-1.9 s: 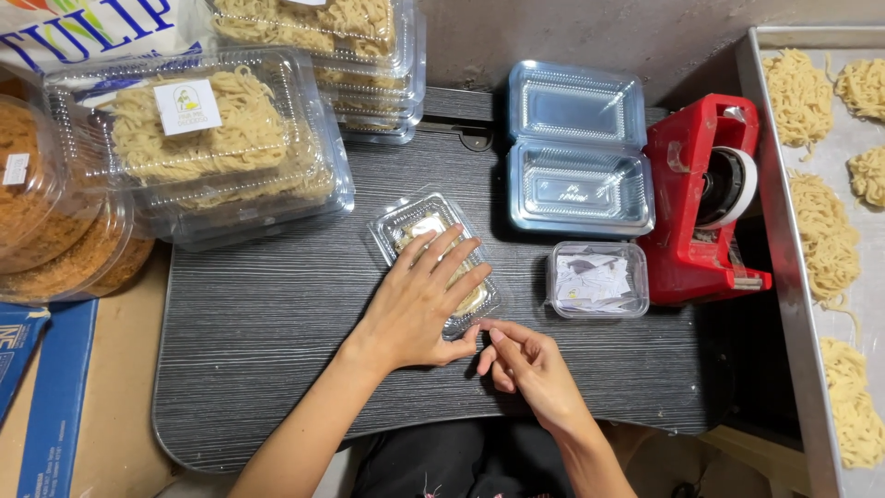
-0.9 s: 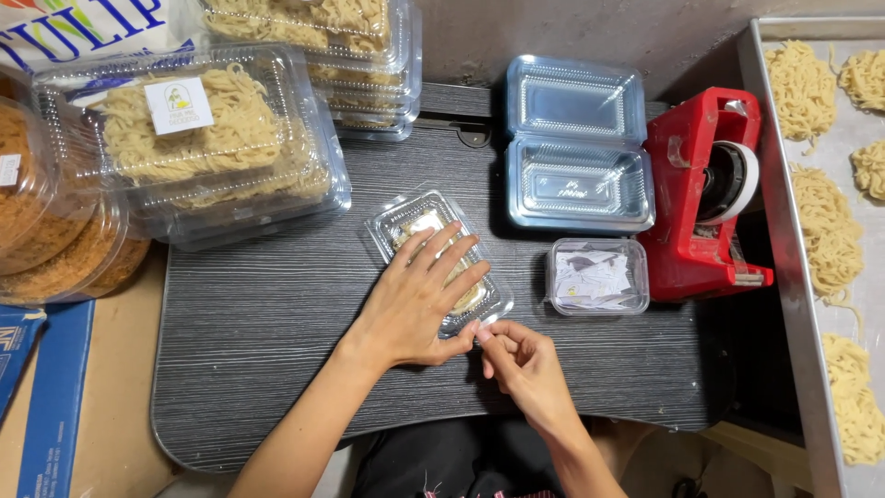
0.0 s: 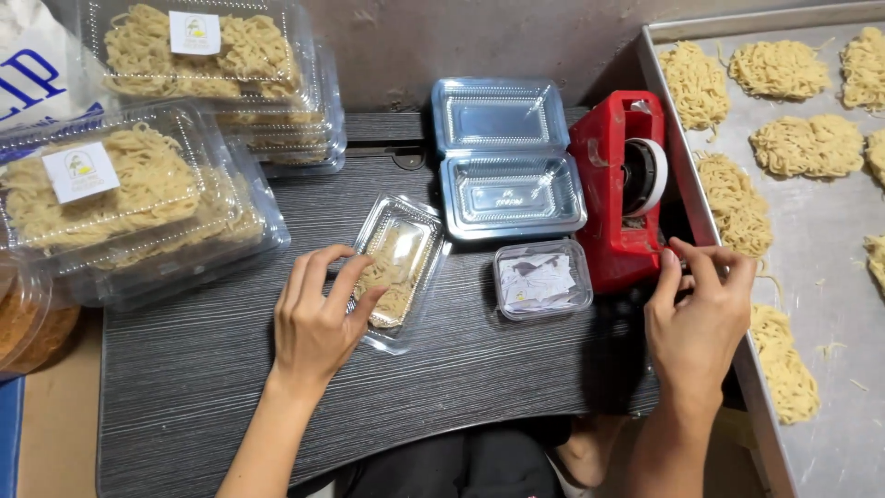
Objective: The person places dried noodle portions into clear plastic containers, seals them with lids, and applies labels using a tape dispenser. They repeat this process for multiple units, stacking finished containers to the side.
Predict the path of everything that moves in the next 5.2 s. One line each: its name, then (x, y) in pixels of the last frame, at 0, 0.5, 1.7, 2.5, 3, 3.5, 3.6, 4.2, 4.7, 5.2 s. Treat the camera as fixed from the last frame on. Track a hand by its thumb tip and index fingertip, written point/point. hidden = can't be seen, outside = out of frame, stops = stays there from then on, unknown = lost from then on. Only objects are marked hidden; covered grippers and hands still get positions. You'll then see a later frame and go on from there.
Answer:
left hand: (385, 283)/(366, 261) (425, 322)/(420, 267) (419, 312)/(419, 268) (418, 312)/(418, 267) (418, 314)/(418, 267) (427, 319)/(419, 260) (436, 322)/(414, 261) (647, 201)/(669, 184) (638, 216)/(667, 152) (649, 209)/(669, 154)
right hand: (673, 253)/(673, 240) (667, 245)/(674, 255) (681, 263)/(684, 260) (680, 281)/(688, 285) (671, 284)/(660, 275) (673, 281)/(666, 276) (674, 278)/(669, 273) (686, 275)/(672, 268) (679, 272)/(668, 272) (674, 276)/(668, 281)

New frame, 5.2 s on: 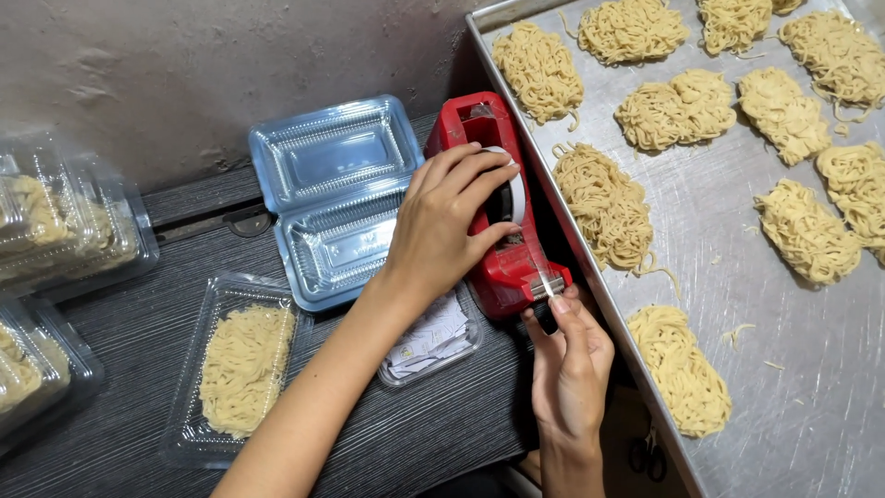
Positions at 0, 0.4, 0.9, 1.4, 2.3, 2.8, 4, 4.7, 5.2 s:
small clear plastic container of noodles: (242, 368) (242, 368) (242, 368) (242, 368) (242, 368) (242, 368) (237, 371) (256, 359) (257, 359)
strip of clear tape: (548, 286) (546, 290) (550, 295) (550, 297) (546, 297) (550, 297) (300, 364) (298, 394) (303, 376)
left hand: (516, 230)/(515, 168) (516, 229)/(517, 171) (515, 224)/(514, 167) (516, 222)/(515, 166) (515, 225)/(512, 167) (513, 231)/(507, 159) (243, 416)/(236, 412) (242, 397)/(251, 361) (251, 399)/(260, 363)
right hand: (558, 301)/(553, 308) (556, 306)/(550, 313) (554, 303)/(547, 311) (551, 304)/(544, 314) (543, 302)/(542, 310) (554, 307)/(542, 314) (304, 400)/(298, 364) (304, 403)/(300, 393) (315, 389)/(304, 371)

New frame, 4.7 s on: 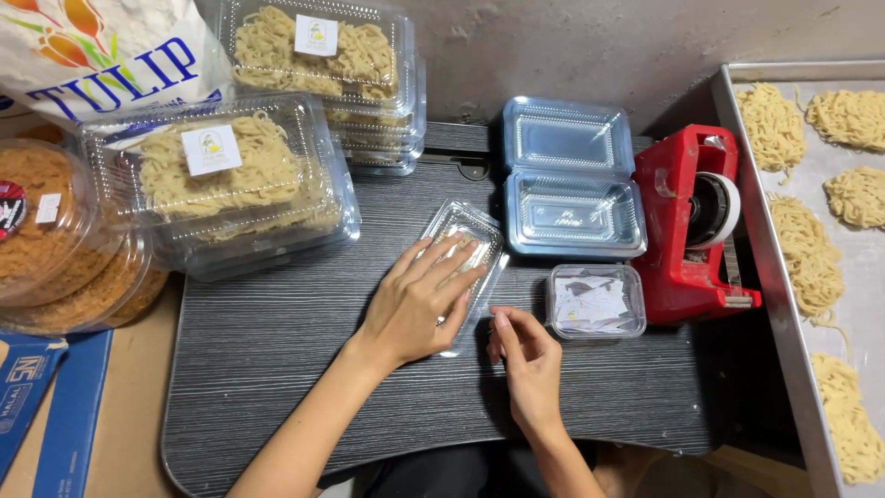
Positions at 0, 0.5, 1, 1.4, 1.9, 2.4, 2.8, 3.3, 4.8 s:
small clear plastic container of noodles: (452, 274) (452, 275) (454, 274) (454, 273) (455, 273) (454, 274) (454, 274) (455, 274) (464, 303)
left hand: (465, 292)/(486, 266) (468, 297)/(490, 271) (469, 296)/(490, 272) (467, 303)/(500, 286) (464, 304)/(491, 299) (464, 303)/(489, 298) (464, 303)/(487, 298) (470, 300)/(484, 299) (499, 365)/(504, 285)
right hand: (499, 317)/(490, 311) (504, 312)/(489, 297) (509, 311)/(491, 298) (510, 311)/(493, 295) (509, 312)/(493, 297) (512, 317)/(507, 293) (506, 314)/(491, 299) (515, 314)/(491, 294) (570, 362)/(567, 369)

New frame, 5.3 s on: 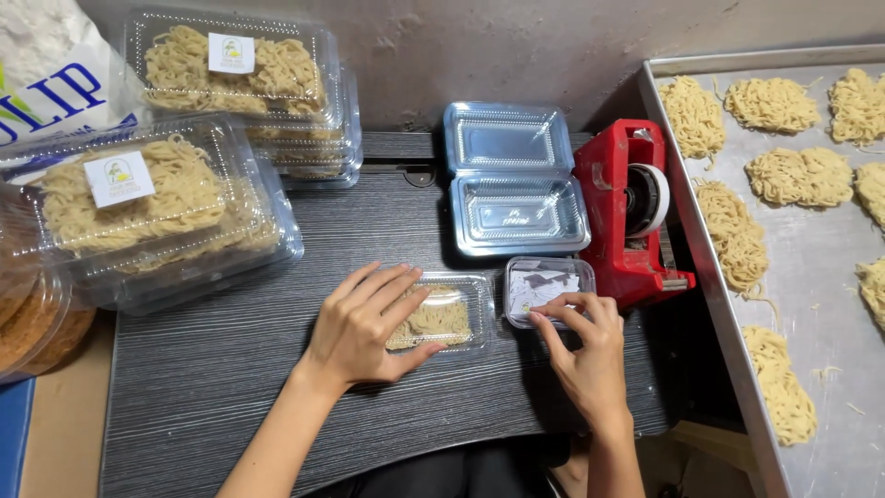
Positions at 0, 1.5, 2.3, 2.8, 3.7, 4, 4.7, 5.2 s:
small white label with yellow logo: hidden hidden (560, 292) (497, 322) (430, 321) (430, 323) stops
left hand: (445, 347)/(431, 292) (436, 327)/(435, 290) (439, 332)/(437, 295) (434, 323)/(434, 306) (418, 331)/(429, 287) (422, 329)/(428, 287) (586, 298)/(584, 296) (669, 266)/(666, 272)
right hand: (532, 318)/(532, 313) (522, 315)/(523, 300) (567, 295)/(573, 282) (504, 313)/(500, 304) (467, 340)/(465, 338) (529, 348)/(526, 349) (670, 313)/(701, 299) (671, 311)/(693, 307)

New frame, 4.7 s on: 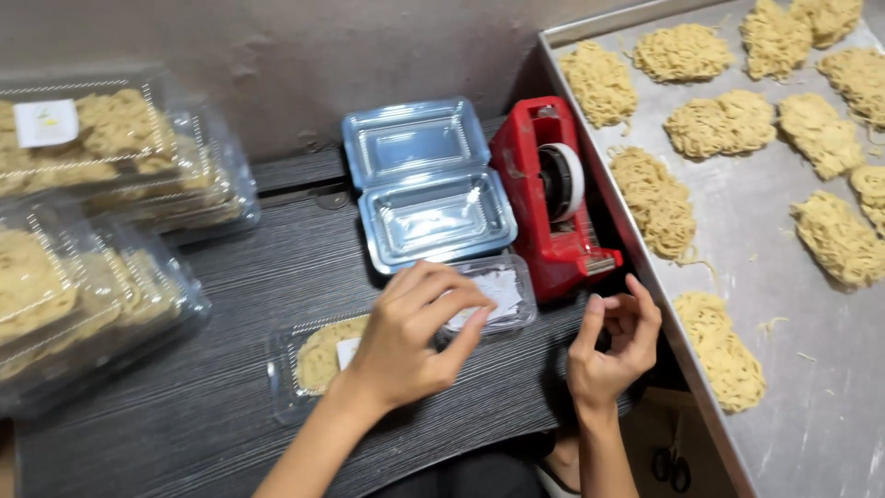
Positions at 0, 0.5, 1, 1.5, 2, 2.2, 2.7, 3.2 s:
left hand: (488, 313)/(489, 310) (595, 249)/(595, 255) (596, 252)/(602, 261) (602, 246)/(608, 256) (594, 256)/(594, 261) stops
right hand: (602, 299)/(630, 279) (605, 295)/(626, 288) (598, 276)/(610, 262) (610, 278)/(604, 266) (599, 284)/(590, 294) (598, 286)/(589, 296) (606, 286)/(574, 295) (591, 282)/(576, 297)

